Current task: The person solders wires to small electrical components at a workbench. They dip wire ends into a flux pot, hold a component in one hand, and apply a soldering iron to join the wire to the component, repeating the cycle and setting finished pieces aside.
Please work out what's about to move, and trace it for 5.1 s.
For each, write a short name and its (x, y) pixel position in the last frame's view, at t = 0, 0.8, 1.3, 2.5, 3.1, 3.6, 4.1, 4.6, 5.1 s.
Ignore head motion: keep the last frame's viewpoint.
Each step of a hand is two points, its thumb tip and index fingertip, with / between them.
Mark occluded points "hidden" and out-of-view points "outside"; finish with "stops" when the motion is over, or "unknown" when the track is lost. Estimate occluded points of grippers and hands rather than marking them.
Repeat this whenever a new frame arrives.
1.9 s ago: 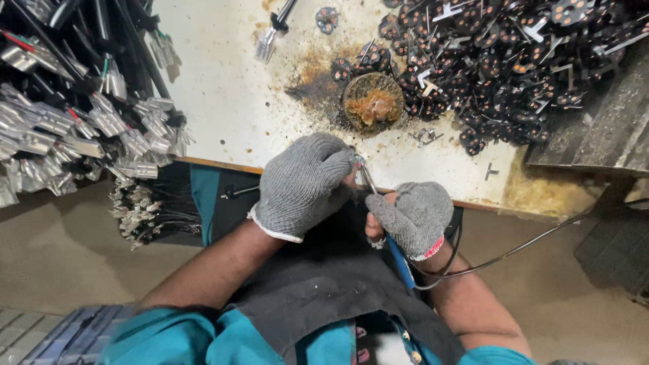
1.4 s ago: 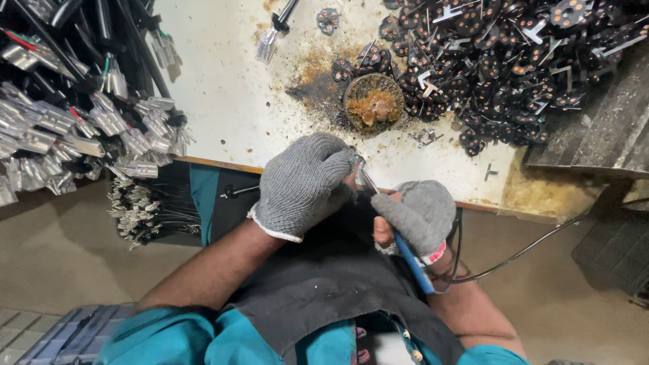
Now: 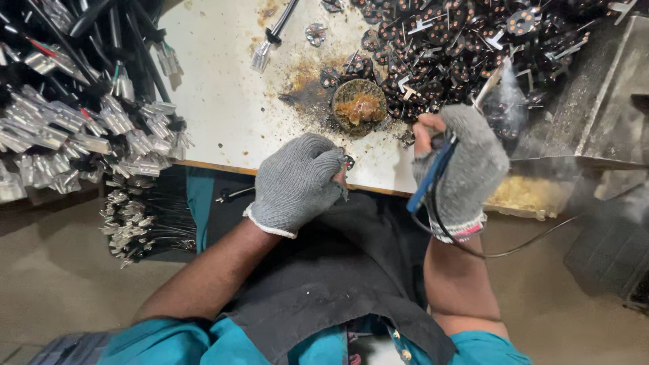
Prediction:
blue-handled soldering iron: (448, 148) (421, 174) (418, 174) (379, 208) (398, 190) (407, 200) (401, 190) (391, 182) (397, 183)
black cable with colored wires: (284, 182) (286, 182) (283, 182) (282, 181) (287, 182) (307, 182) (295, 69) outside hidden
black cable with clear connectors: (285, 16) (285, 16) (285, 16) (285, 16) (285, 16) (285, 16) outside outside outside
small round black component: (348, 162) (348, 162) (348, 163) (348, 163) (354, 163) (365, 178) hidden hidden hidden
left hand: (344, 167)/(339, 163) (340, 171)/(337, 164) (341, 170)/(338, 163) (341, 174)/(338, 165) (347, 173)/(337, 164) (329, 184)/(327, 160) (524, 2)/outside (277, 12)/outside outside
right hand: (420, 123)/(451, 115) (373, 167)/(418, 148) (367, 163)/(411, 147) (355, 184)/(352, 182) (344, 191)/(365, 158) (355, 188)/(368, 168) (378, 158)/(380, 155) (369, 164)/(367, 157) (371, 165)/(379, 151)

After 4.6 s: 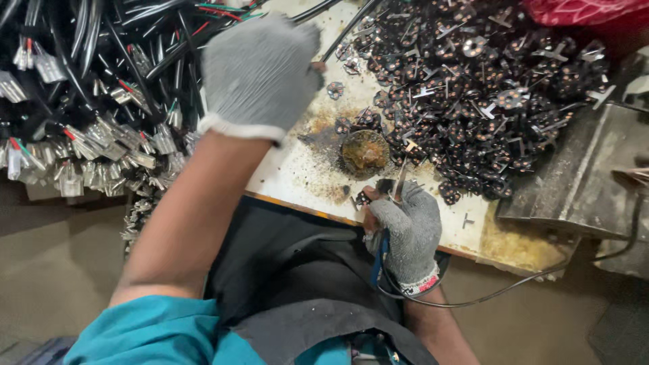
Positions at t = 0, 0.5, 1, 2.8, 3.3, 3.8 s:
black cable with clear connectors: (346, 31) (329, 3) hidden hidden hidden hidden
left hand: (302, 71)/(295, 56) outside outside outside outside outside
right hand: (368, 205)/(366, 199) (369, 207)/(375, 196) (374, 209)/(378, 206) unknown

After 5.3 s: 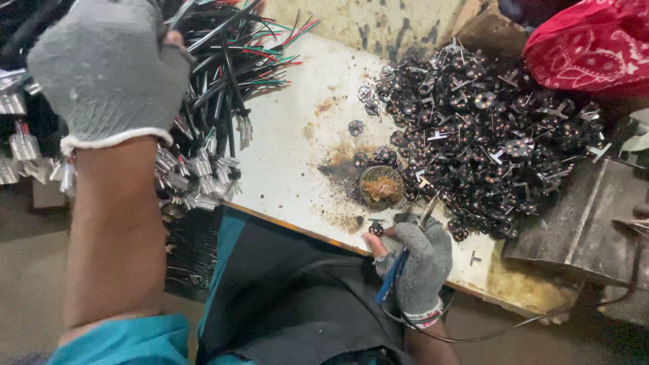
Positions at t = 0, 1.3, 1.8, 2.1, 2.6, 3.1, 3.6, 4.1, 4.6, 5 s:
blue-handled soldering iron: (406, 251) (421, 301) (429, 299) (429, 303) (424, 301) (408, 267) (392, 264) (392, 266) (426, 287) (400, 329)
black cable with colored wires: (178, 16) (337, 278) (328, 288) (330, 283) (331, 276) (325, 203) (325, 202) (328, 202) (328, 243) (327, 258)
small round black component: (376, 229) (376, 229) (376, 229) (376, 229) (376, 229) (376, 229) (366, 229) (363, 233) (362, 236) (361, 242)
left hand: (171, 57)/(154, 43) (352, 285)/(340, 283) (355, 315)/(345, 289) (354, 286)/(351, 271) (347, 291)/(353, 271) (354, 211)/(344, 208) (354, 207)/(344, 202) (356, 207)/(345, 204) (344, 258)/(346, 243) (347, 270)/(344, 253)
right hand: (365, 235)/(393, 232) (372, 288)/(370, 277) (370, 295)/(371, 288) (368, 290)/(369, 285) (374, 289)/(379, 285) (381, 240)/(386, 229) (364, 240)/(388, 238) (367, 249)/(376, 247) (399, 295)/(403, 278) (380, 318)/(391, 305)

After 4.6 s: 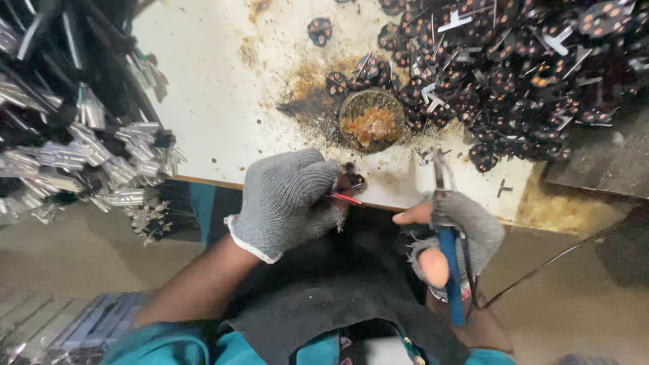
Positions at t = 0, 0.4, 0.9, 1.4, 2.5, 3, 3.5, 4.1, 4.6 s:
blue-handled soldering iron: (446, 233) (415, 267) (410, 270) (405, 271) (407, 253) (401, 257) (416, 261) (437, 226) (434, 217)
black cable with colored wires: (314, 195) (318, 212) (325, 213) (329, 216) (327, 201) stops
small round black component: (356, 182) (357, 189) (363, 193) (367, 194) (368, 183) stops
left hand: (339, 209)/(338, 193) (345, 220)/(338, 202) (350, 228)/(344, 201) (353, 232)/(350, 203) (360, 208)/(353, 187) (358, 215)/(348, 195) (355, 215)/(351, 192) (353, 212)/(352, 188) (354, 206)/(352, 186)
right hand: (413, 253)/(416, 220) (392, 258)/(404, 241) (394, 266)/(405, 250) (385, 259)/(396, 262) (386, 245)/(394, 240) (382, 247)/(394, 261) (405, 242)/(410, 246) (390, 216)/(391, 211) (372, 215)/(391, 200)

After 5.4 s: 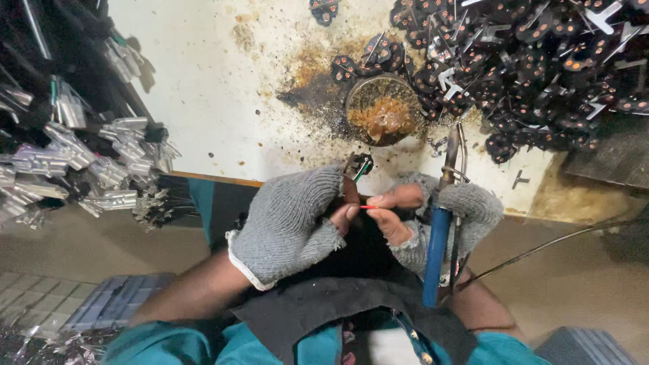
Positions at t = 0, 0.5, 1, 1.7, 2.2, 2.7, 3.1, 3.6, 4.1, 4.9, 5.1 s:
blue-handled soldering iron: (442, 213) (439, 230) (450, 218) (448, 221) (405, 221) (410, 216) (403, 221) (409, 245) (399, 243) stops
black cable with colored wires: (319, 208) (317, 213) (300, 148) (301, 217) (324, 237) (309, 199) (303, 196) (302, 198) (302, 198) (304, 195) (300, 189)
small round black component: (361, 164) (351, 159) (323, 68) (355, 167) (369, 211) (361, 175) stops
left hand: (353, 214)/(345, 207) (357, 223)/(350, 209) (345, 139)/(329, 130) (336, 233)/(321, 221) (348, 258)/(348, 241) (347, 197)/(349, 174) (356, 185)/(355, 169) (356, 189)/(349, 180) (357, 192)/(355, 174) (357, 190)/(352, 178) (357, 180)/(347, 175)
right hand: (378, 210)/(381, 203) (374, 223)/(381, 208) (390, 204)/(395, 182) (385, 202)/(397, 172) (376, 203)/(373, 187) (370, 188)/(376, 173) (368, 195)/(374, 171) (387, 233)/(397, 235) (380, 230)/(393, 247) (376, 229)/(394, 245) (375, 226)/(379, 215)

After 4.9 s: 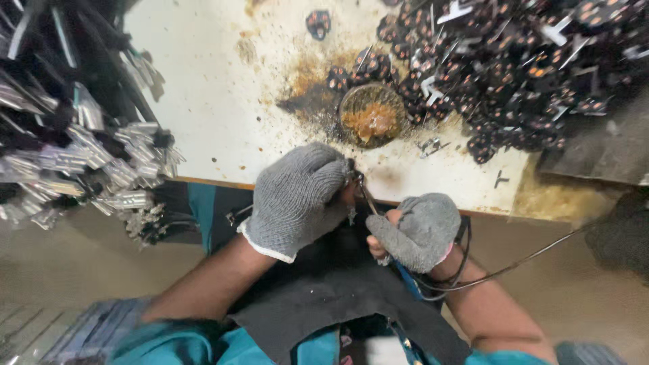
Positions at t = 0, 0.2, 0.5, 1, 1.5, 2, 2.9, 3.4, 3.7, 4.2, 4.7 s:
blue-handled soldering iron: (390, 243) (391, 243) (397, 216) (415, 180) (402, 185) (438, 188) (465, 127) (429, 203) (421, 197) (417, 198) (436, 183)
black cable with colored wires: (298, 200) (295, 194) (293, 180) (295, 179) (294, 176) (300, 148) outside outside outside hidden hidden
black cable with colored wires: hidden hidden hidden hidden hidden hidden (326, 198) (331, 189) (328, 187) (312, 194) (318, 184)
small round black component: (356, 177) (355, 175) (355, 169) (355, 171) (355, 171) (393, 119) hidden hidden hidden hidden hidden
small round black component: hidden hidden hidden hidden hidden hidden hidden (398, 197) (377, 196) (344, 192) (358, 177)
left hand: (349, 191)/(343, 180) (348, 182)/(339, 176) (349, 173)/(341, 169) (347, 174)/(342, 168) (346, 173)/(343, 166) (292, 171)/(300, 143) (345, 207)/(345, 197) (366, 199)/(366, 173) (348, 199)/(357, 176) (340, 202)/(355, 178) (358, 194)/(361, 165)
right hand: (369, 232)/(387, 247) (367, 228)/(371, 218) (379, 208)/(387, 198) (378, 177)/(390, 167) (369, 174)/(371, 166) (386, 173)/(422, 163) (419, 115)/(466, 92) (381, 186)/(389, 182) (373, 184)/(383, 180) (383, 184)/(381, 173) (394, 170)/(404, 159)

